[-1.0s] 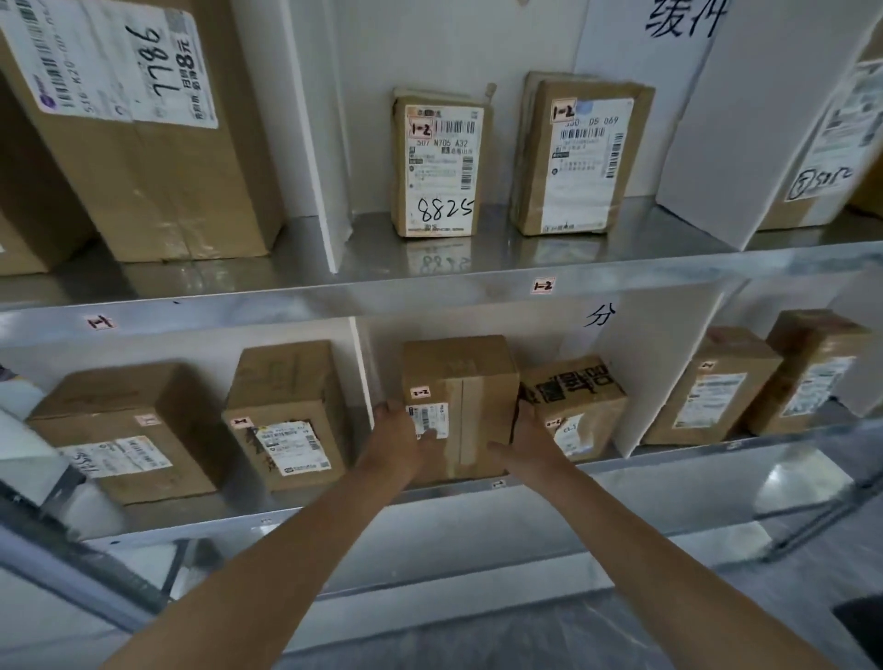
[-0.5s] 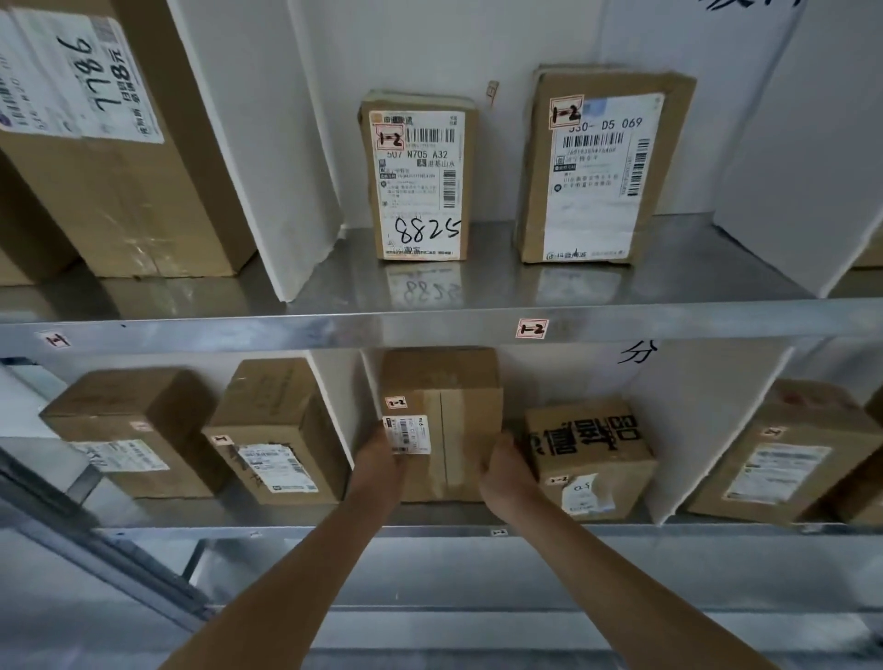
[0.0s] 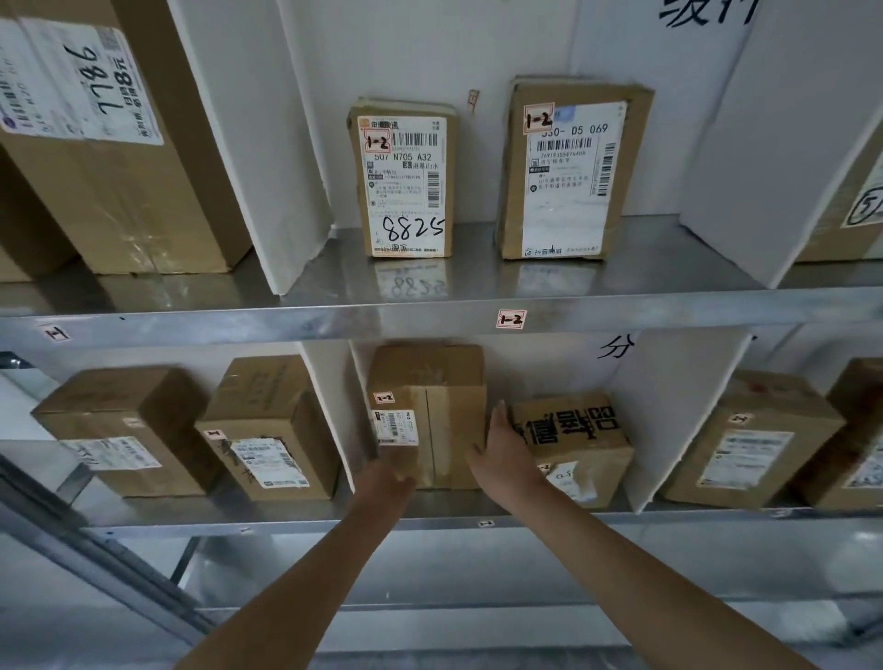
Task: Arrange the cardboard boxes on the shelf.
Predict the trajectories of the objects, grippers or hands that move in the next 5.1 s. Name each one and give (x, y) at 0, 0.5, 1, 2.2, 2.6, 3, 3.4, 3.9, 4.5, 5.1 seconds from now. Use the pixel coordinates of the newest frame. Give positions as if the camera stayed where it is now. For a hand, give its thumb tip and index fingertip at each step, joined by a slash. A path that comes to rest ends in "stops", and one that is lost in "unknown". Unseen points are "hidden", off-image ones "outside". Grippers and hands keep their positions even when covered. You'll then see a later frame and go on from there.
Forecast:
small cardboard box with large black characters: (575, 448) (564, 453) (555, 439) (541, 435) stops
cardboard box with red-printed tape and white label: (752, 441) (752, 441) (752, 441) (752, 441) (752, 441) (752, 441) (758, 444) (727, 437) (706, 416) (709, 420)
left hand: (408, 474)/(401, 467) (528, 496)/(519, 493) (507, 455)/(506, 463) (582, 523)/(562, 481) (697, 573)/(663, 511) (811, 553)/(779, 484) (787, 521)/(757, 463) (724, 473)/(688, 433) (693, 449)/(670, 433) (771, 492)/(745, 470)
right hand: (473, 439)/(504, 392) (598, 471)/(615, 408) (572, 470)/(601, 440) (628, 556)/(654, 492) (723, 592)/(744, 528) outside/(875, 496) outside (812, 503)/(822, 424) (766, 470)/(754, 415) (874, 531)/(852, 513)

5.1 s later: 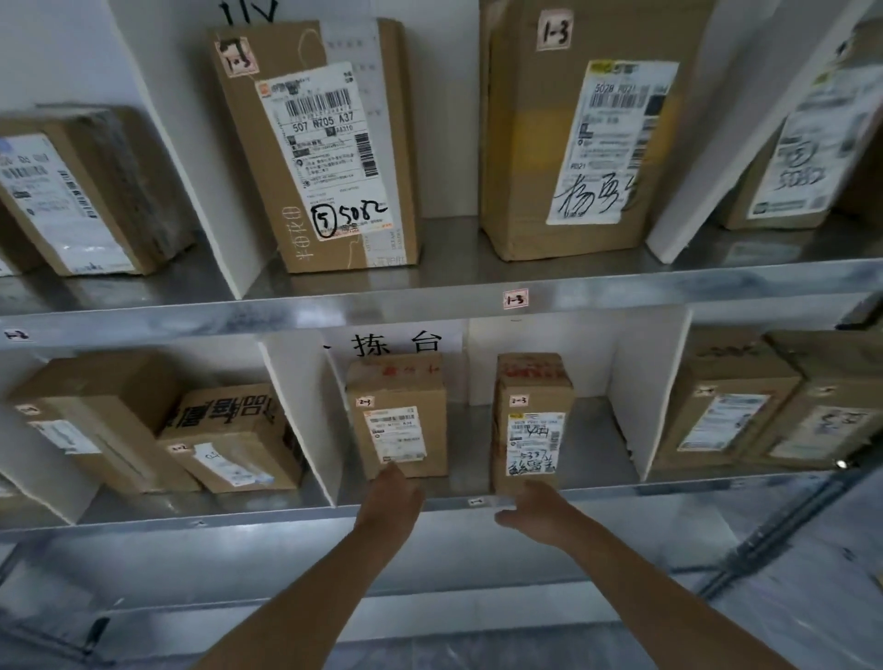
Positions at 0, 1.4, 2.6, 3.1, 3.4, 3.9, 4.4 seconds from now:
narrow cardboard box with scribbled yellow-cornered label: (533, 421) (491, 400) stops
cardboard box with four round symbols on top: (723, 401) (723, 401) (714, 393) (685, 386) (673, 383) stops
left hand: (418, 483)/(412, 463) (495, 473)/(486, 474) (733, 421)/(683, 367) (713, 425)/(657, 382) (706, 431)/(657, 408) (715, 425)/(663, 399) (700, 419)/(665, 396)
right hand: (498, 515)/(507, 498) (533, 473)/(552, 426) (776, 451)/(791, 415) (719, 447)/(739, 413) (723, 441)/(723, 412) (841, 440)/outside (810, 436)/outside

